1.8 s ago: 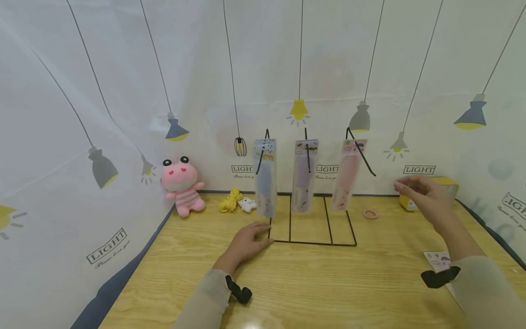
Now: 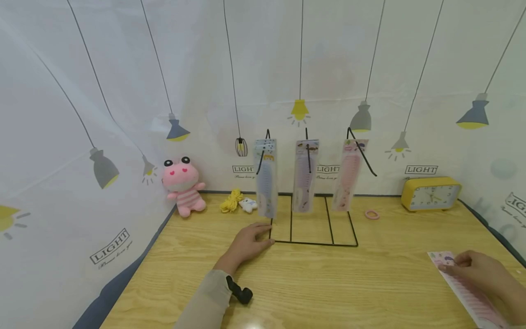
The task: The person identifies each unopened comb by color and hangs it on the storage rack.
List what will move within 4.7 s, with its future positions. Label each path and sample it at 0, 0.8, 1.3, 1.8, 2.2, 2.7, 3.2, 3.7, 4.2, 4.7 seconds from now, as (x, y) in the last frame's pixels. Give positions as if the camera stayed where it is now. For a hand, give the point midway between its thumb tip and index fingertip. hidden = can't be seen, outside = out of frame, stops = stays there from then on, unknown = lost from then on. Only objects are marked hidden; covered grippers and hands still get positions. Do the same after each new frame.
pink comb in clear packaging: (466, 291) (467, 287) (468, 284) (469, 263) (435, 235) (388, 217) (377, 215) (372, 211) (362, 195) (356, 185)

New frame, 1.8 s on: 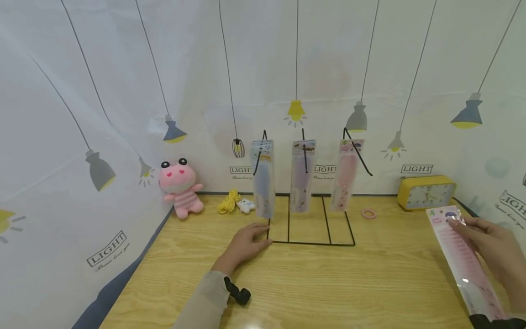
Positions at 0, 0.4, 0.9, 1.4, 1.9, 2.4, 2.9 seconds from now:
pink comb in clear packaging: (463, 260) (429, 233) (382, 217) (371, 215) (366, 210) (357, 195) (352, 185)
right hand: (440, 220) (419, 197) (384, 187) (374, 186) (368, 183) (362, 170) (356, 159)

